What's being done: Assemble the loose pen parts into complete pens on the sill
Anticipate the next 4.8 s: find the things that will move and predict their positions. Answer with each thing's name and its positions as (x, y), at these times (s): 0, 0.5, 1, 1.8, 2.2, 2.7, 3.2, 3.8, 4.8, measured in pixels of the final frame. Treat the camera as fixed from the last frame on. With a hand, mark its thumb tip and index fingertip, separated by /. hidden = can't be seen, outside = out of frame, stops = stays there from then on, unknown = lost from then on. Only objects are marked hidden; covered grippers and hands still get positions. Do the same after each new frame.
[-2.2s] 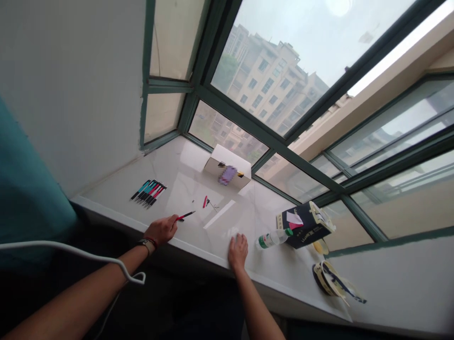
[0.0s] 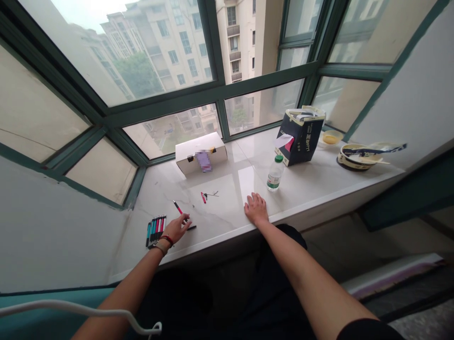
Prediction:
red pen with black grip: (179, 210) (178, 211) (183, 213) (184, 216) (187, 213) (183, 212) (179, 216) (173, 221) (173, 218)
left hand: (191, 221)/(190, 218) (189, 220)/(187, 219) (192, 221)/(189, 216) (189, 229)/(184, 218) (192, 225)/(191, 217) (186, 220)/(186, 221) (176, 223)/(176, 220) (168, 219)/(165, 218) (176, 220)/(173, 220)

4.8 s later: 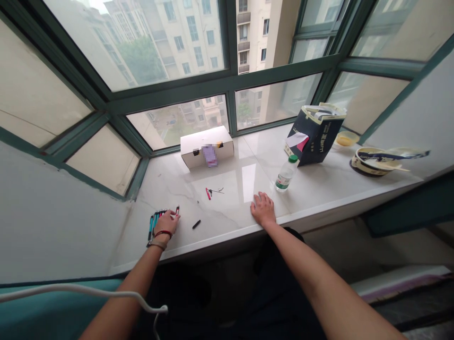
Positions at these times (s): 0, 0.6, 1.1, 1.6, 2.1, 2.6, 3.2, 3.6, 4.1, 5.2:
red pen with black grip: (177, 212) (172, 217) (169, 218) stops
red pen barrel: (208, 194) (208, 194) (208, 194) (208, 194) (208, 194) (208, 194) (209, 195) (209, 196) (200, 218) (188, 225)
black pen grip section: (196, 224) (196, 224) (196, 224) (196, 224) (196, 223) (188, 216) (179, 210) (175, 206) stops
left hand: (179, 214)/(176, 215) (172, 225)/(170, 229) (170, 224)/(167, 229) (171, 222)/(166, 227) (199, 223)/(198, 221) (204, 202)/(204, 199) (204, 195)/(210, 192) (207, 196)/(211, 198) (201, 219)/(201, 215) (190, 225)/(192, 228)
right hand: (253, 203)/(255, 196) (253, 203)/(255, 196) (254, 203)/(255, 196) (254, 203)/(255, 196) (254, 203)/(255, 196) (254, 203)/(255, 196) (254, 202)/(255, 195) (254, 203)/(255, 195) (254, 203)/(255, 195) (219, 195)/(218, 192)

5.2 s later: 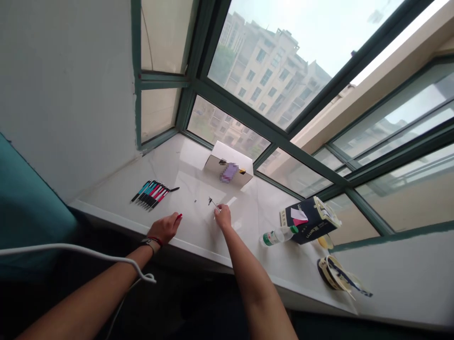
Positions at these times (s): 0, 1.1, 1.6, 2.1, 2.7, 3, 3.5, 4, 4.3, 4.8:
right hand: (217, 210)/(217, 207) (217, 203)/(216, 202) (219, 204)/(218, 204) (215, 199)/(213, 199) (185, 215)/(185, 214) (186, 216)/(186, 212) (219, 204)/(220, 201) (217, 204)/(216, 203) (216, 207)/(215, 206) (221, 206)/(218, 206)

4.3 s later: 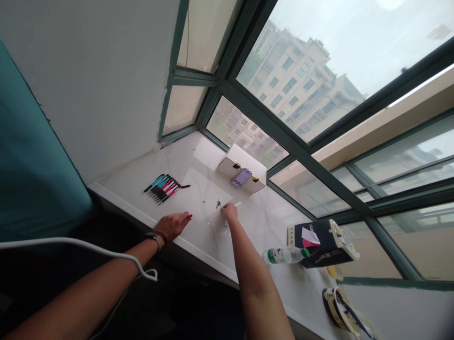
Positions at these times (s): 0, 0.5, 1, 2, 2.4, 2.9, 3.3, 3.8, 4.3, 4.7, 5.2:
right hand: (224, 211)/(222, 211) (229, 212)/(226, 211) (226, 214)/(223, 213) (193, 215)/(192, 211) (192, 213)/(190, 210) (227, 215)/(227, 211) unknown

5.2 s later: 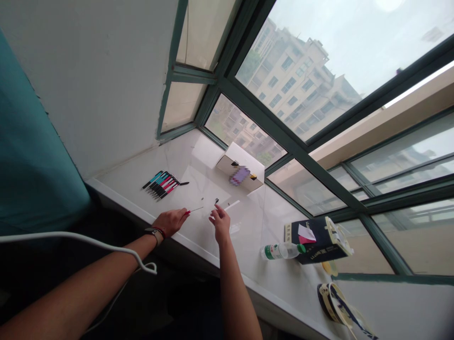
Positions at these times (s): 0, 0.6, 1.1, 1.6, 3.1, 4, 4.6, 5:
black pen grip section: (184, 183) (184, 183) (184, 183) (184, 183) (214, 204) (215, 208) (217, 209) (209, 209)
right hand: (214, 210)/(215, 207) (207, 206)/(207, 206) (197, 209)/(198, 209) (201, 194)/(200, 191) (211, 205)/(209, 201) (208, 208)/(207, 206) (212, 208)/(211, 208) (204, 207)/(203, 207)

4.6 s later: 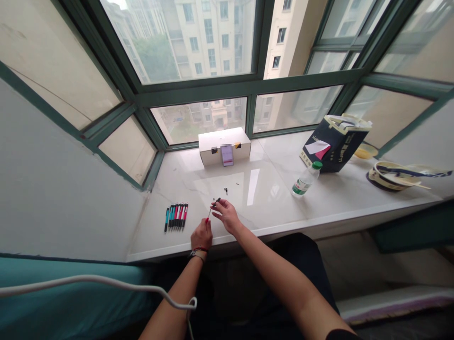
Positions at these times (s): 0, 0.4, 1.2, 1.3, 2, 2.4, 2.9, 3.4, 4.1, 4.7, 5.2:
black pen grip section: (216, 202) (212, 207) (210, 213) (210, 213) (209, 212) (211, 213) (209, 214) (211, 214) stops
right hand: (217, 203)/(218, 203) (211, 208)/(213, 207) (206, 216)/(208, 216) (206, 216)/(210, 216) (208, 216)/(206, 209) (208, 215)/(208, 210) (208, 213)/(207, 211) (208, 214)/(209, 213) (210, 214)/(213, 216) (212, 218)/(212, 220) (211, 220)/(208, 219)

